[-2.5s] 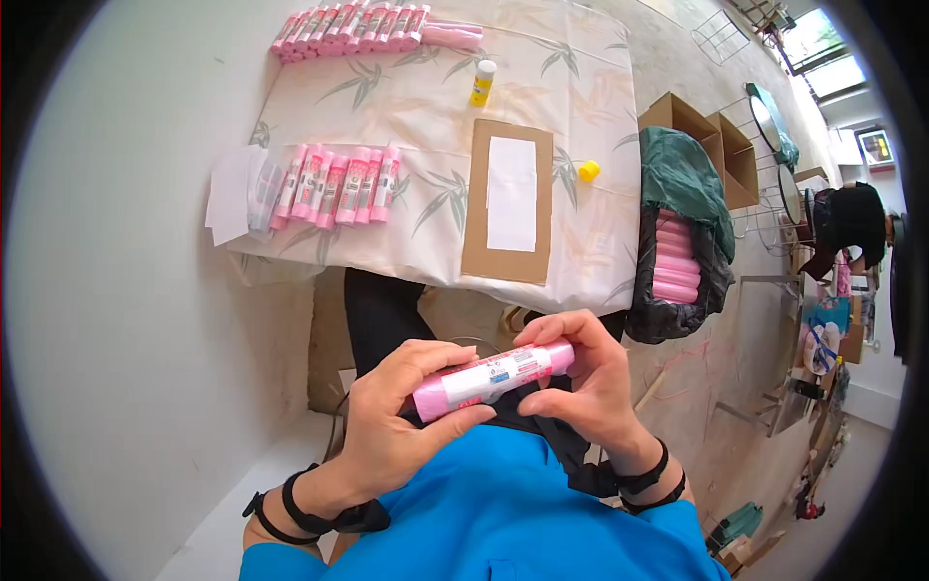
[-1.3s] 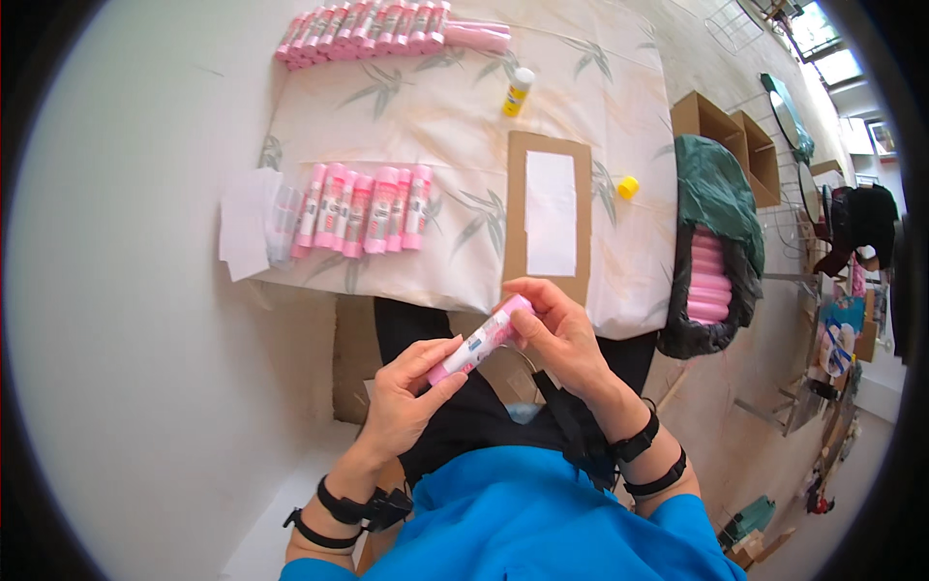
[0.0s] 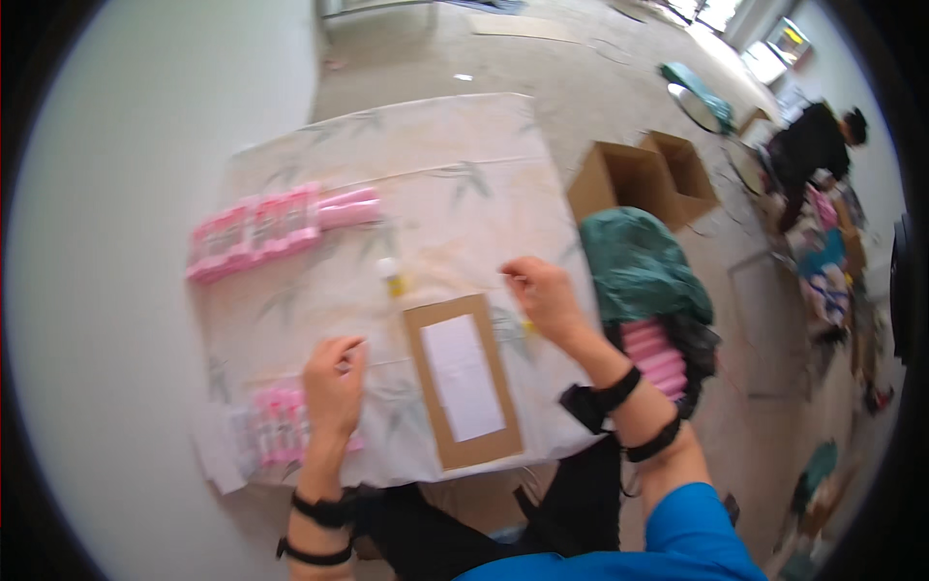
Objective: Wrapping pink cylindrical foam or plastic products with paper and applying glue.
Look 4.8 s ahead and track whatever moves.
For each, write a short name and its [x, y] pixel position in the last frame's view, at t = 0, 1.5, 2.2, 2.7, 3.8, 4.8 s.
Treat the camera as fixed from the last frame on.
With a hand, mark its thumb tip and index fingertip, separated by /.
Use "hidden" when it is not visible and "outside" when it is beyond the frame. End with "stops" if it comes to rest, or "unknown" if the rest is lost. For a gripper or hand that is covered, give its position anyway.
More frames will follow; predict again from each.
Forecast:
yellow glue cap: [528, 327] [528, 327] [528, 306] [511, 260] [520, 210] [520, 210]
left hand: [360, 348]/[360, 342] [628, 377]/[625, 341] [527, 312]/[519, 291] [513, 272]/[511, 250] [630, 380]/[613, 350] [636, 378]/[602, 349]
right hand: [509, 276]/[505, 271] [629, 418]/[628, 419] [626, 432]/[631, 421] [647, 419]/[648, 409] [626, 410]/[631, 407] [639, 382]/[626, 382]

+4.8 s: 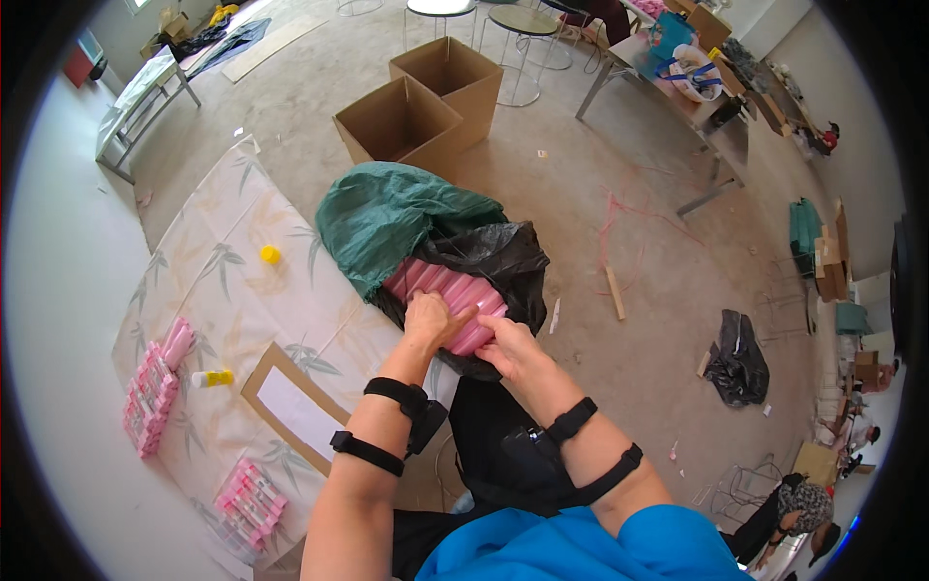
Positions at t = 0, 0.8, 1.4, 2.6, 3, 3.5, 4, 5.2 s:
bunch of plain pink rolls: [469, 320] [461, 316] [464, 319] [266, 293] [267, 294] [271, 296] [257, 292] [258, 301]
pink plastic roll: hidden hidden hidden hidden [263, 315] [263, 315] [262, 322] [344, 565]
left hand: [477, 312]/[432, 303] [474, 304]/[424, 310] [480, 324]/[440, 308] [267, 306]/[248, 277] [262, 289]/[252, 272] [250, 290]/[242, 273] [238, 290]/[205, 258] [377, 547]/[363, 530]
right hand: [478, 317]/[475, 319] [464, 296]/[455, 302] [471, 303]/[459, 304] [265, 294]/[275, 306] [294, 311]/[302, 320] [302, 316]/[305, 327] [299, 308]/[316, 316] [392, 509]/[385, 504]

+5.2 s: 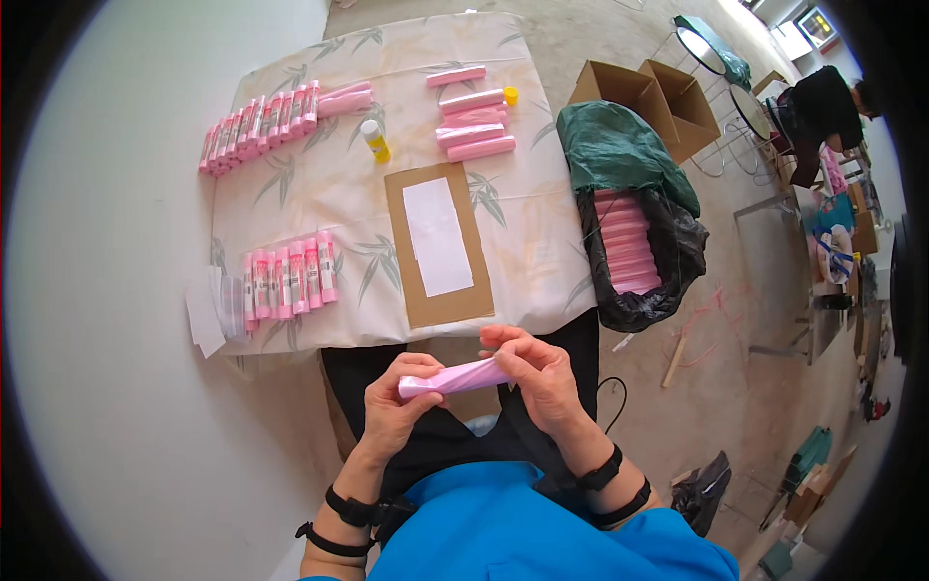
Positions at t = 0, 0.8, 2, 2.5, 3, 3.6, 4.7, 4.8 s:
pink plastic roll: [454, 379] [441, 358] [437, 255] [442, 258] [447, 262] [445, 261] [438, 239] [436, 236]
left hand: [440, 396]/[437, 370] [430, 381]/[432, 369] [423, 279]/[423, 261] [426, 300]/[436, 277] [431, 296]/[438, 278] [435, 286]/[436, 275] [426, 267]/[426, 252] [427, 272]/[429, 254]
right hand: [502, 362]/[495, 354] [484, 355]/[484, 346] [483, 272]/[481, 256] [490, 286]/[481, 272] [465, 304]/[469, 300] [458, 300]/[459, 284] [447, 276]/[443, 254] [447, 275]/[443, 253]

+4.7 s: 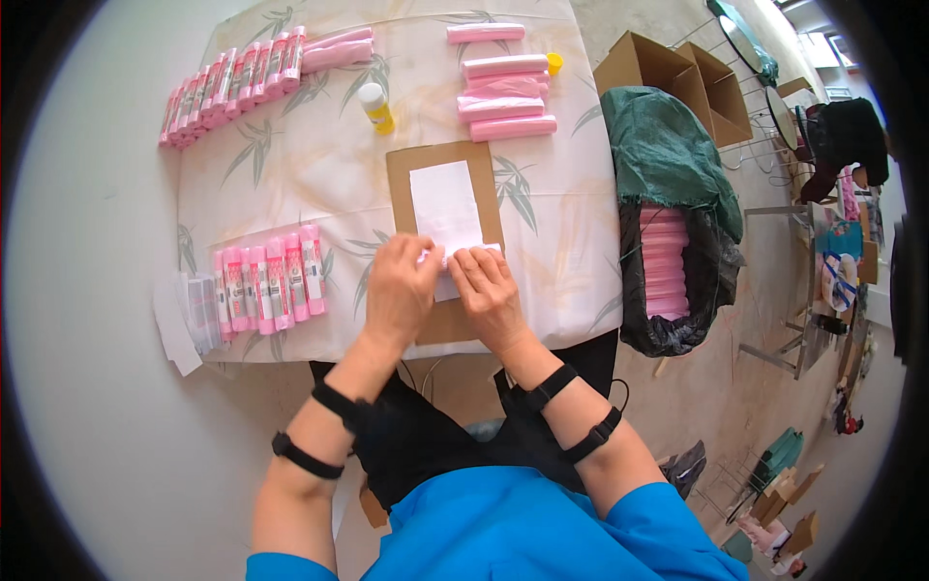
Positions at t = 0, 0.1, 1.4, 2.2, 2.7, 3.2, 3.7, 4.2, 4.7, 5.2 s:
pink plastic roll: [462, 257] [460, 254] [485, 189] [581, 510] [559, 575] outside [557, 579] [556, 580] [566, 571] [560, 556]
white paper label with printed face: [447, 224] [450, 221] [489, 191] [577, 471] [559, 545] [565, 572] [556, 558] [552, 566] [559, 557] [556, 541]
left hand: [435, 270]/[437, 253] [437, 276]/[441, 257] [472, 314]/[462, 292] [544, 555]/[545, 494] outside/[518, 573] outside outside outside/[548, 573] outside/[547, 562] [513, 571]/[549, 544]
right hand: [460, 283]/[457, 256] [460, 282]/[458, 255] [498, 208]/[499, 187] [572, 513]/[602, 511] [553, 577]/outside outside outside [538, 580]/outside [552, 573]/[542, 579] [543, 555]/[537, 564]

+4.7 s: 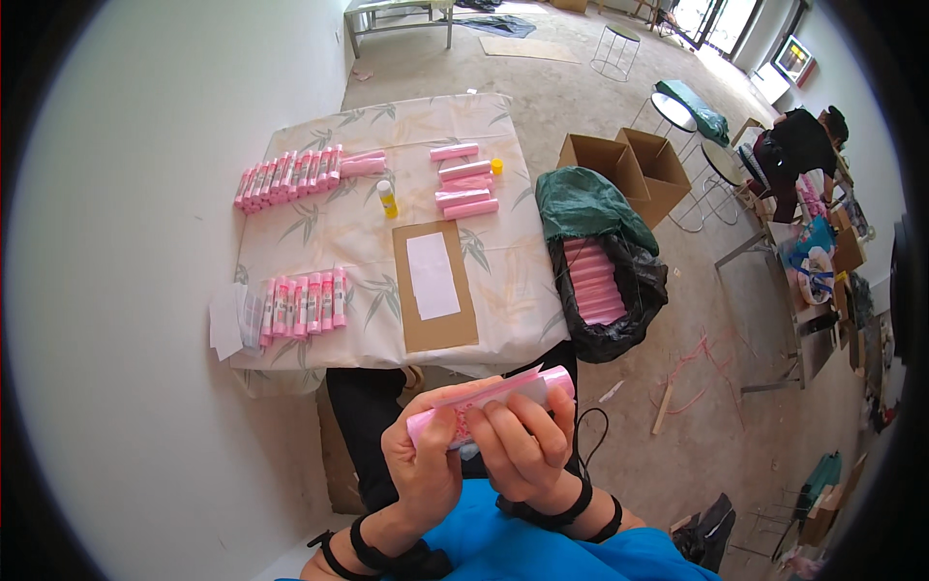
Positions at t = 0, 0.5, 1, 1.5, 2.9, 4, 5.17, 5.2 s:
pink plastic roll: [489, 407] [485, 399] [478, 398] [459, 415] [440, 391] [445, 400] [448, 428] [449, 428]
white paper label with printed face: [486, 405] [483, 396] [471, 398] [459, 412] [436, 391] [444, 400] [452, 427] [453, 428]
left hand: [440, 411]/[470, 391] [445, 403]/[471, 378] [470, 439]/[464, 377] [447, 452]/[446, 402] [436, 425]/[434, 376] [462, 425]/[438, 386] [459, 439]/[434, 410] [463, 440]/[436, 410]
right hand: [485, 429]/[469, 410] [476, 414]/[465, 401] [473, 406]/[466, 391] [459, 434]/[447, 425] [450, 399]/[443, 385] [449, 427]/[449, 391] [472, 448]/[487, 401] [473, 445]/[488, 403]

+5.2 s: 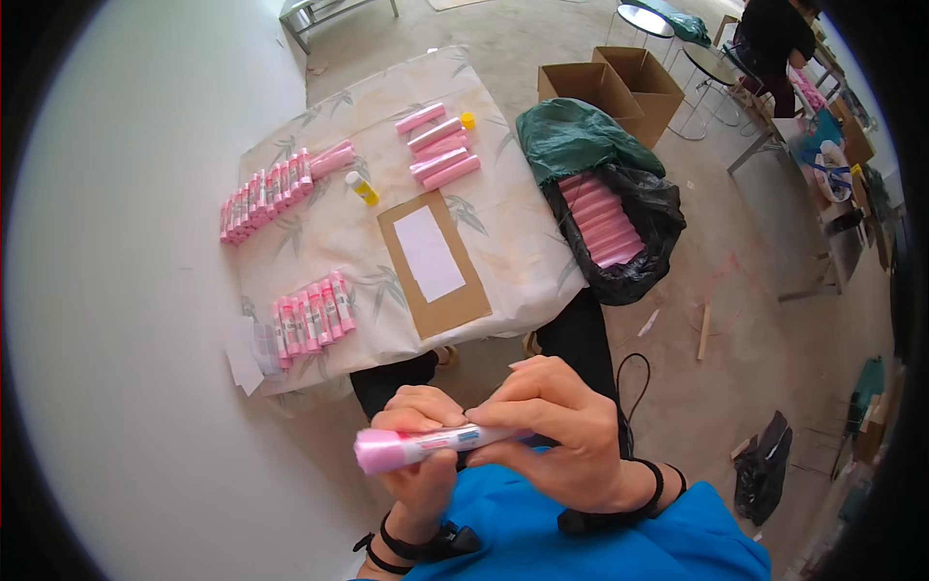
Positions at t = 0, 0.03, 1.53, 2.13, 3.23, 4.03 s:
pink plastic roll: [447, 442] [448, 442] hidden hidden hidden [487, 392]
white paper label with printed face: [451, 440] [453, 441] hidden hidden hidden [487, 392]
left hand: [459, 453]/[430, 424] [464, 453]/[432, 424] [630, 360]/[614, 367] [645, 378]/[615, 401] [600, 373]/[587, 383] [464, 388]/[456, 398]
right hand: [480, 455]/[481, 409] [480, 452]/[483, 410] [622, 394]/[642, 367] [627, 399]/[649, 379] [604, 406]/[627, 382] [497, 415]/[507, 392]

